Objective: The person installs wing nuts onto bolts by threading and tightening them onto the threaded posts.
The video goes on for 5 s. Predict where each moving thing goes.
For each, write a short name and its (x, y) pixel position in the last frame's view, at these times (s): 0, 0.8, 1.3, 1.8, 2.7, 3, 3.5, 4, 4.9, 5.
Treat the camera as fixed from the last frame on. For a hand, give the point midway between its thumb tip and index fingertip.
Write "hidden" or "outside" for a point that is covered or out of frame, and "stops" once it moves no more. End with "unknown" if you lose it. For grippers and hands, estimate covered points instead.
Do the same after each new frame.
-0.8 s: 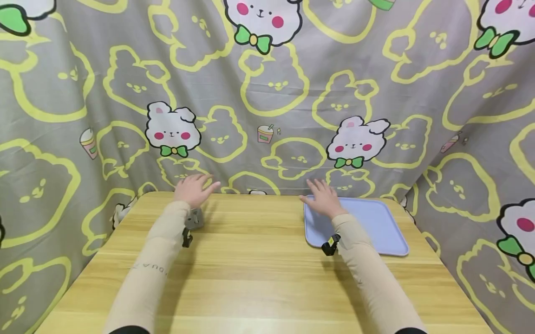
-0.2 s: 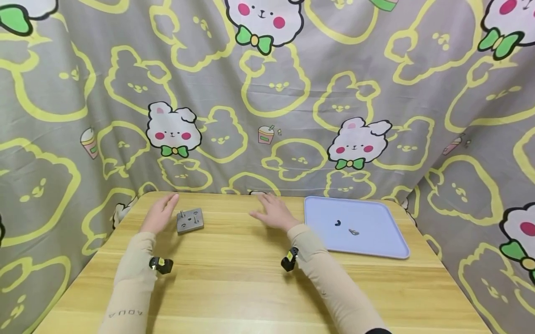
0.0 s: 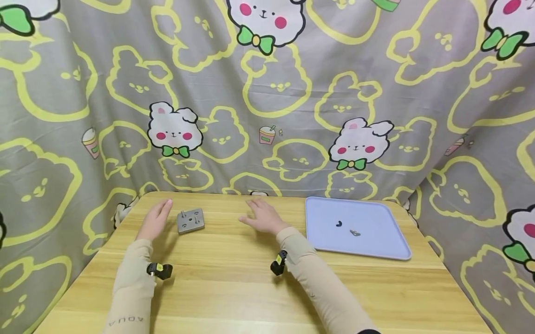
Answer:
gray metal plate with bolts: (191, 221) (191, 221) (190, 220) (202, 222) (230, 227) (239, 230) (256, 239) (271, 253) (276, 257) (276, 257)
left hand: (166, 200) (173, 218) (180, 228) (191, 230) (219, 232) (228, 235) (246, 246) (260, 263) (266, 259) (266, 259)
right hand: (242, 210) (202, 228) (199, 231) (212, 231) (243, 235) (252, 239) (269, 250) (286, 266) (293, 258) (296, 254)

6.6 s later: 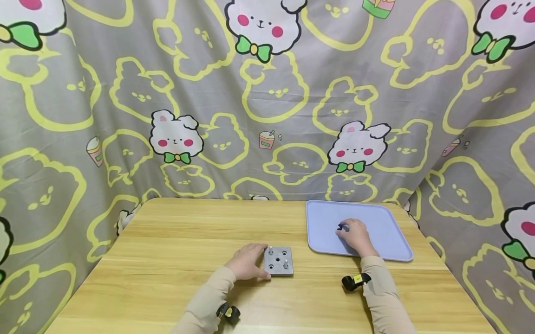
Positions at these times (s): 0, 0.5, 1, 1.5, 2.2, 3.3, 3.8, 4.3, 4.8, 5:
black wing nut: (339, 227) (339, 228) (339, 224) (317, 215) (284, 227) (277, 225) (280, 227) (283, 223) (281, 227) (280, 228)
right hand: (341, 230) (342, 233) (341, 227) (319, 218) (288, 229) stops

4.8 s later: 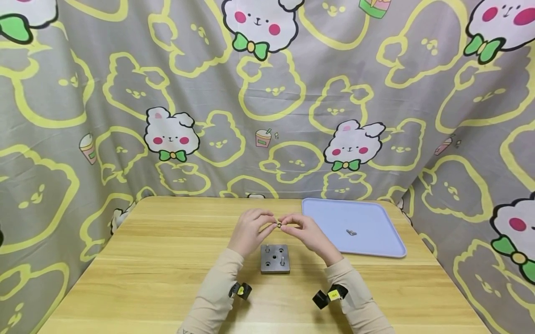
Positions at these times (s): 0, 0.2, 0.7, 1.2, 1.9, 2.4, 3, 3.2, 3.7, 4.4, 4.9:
black wing nut: (278, 225) (278, 225) (265, 223) (263, 232) (258, 231) (258, 239) (260, 243) stops
left hand: (277, 225) (275, 225) (262, 224) (261, 233) (254, 233) (255, 240) (257, 244) (257, 244) stops
right hand: (282, 229) (281, 226) (285, 235) (282, 259) (274, 259) stops

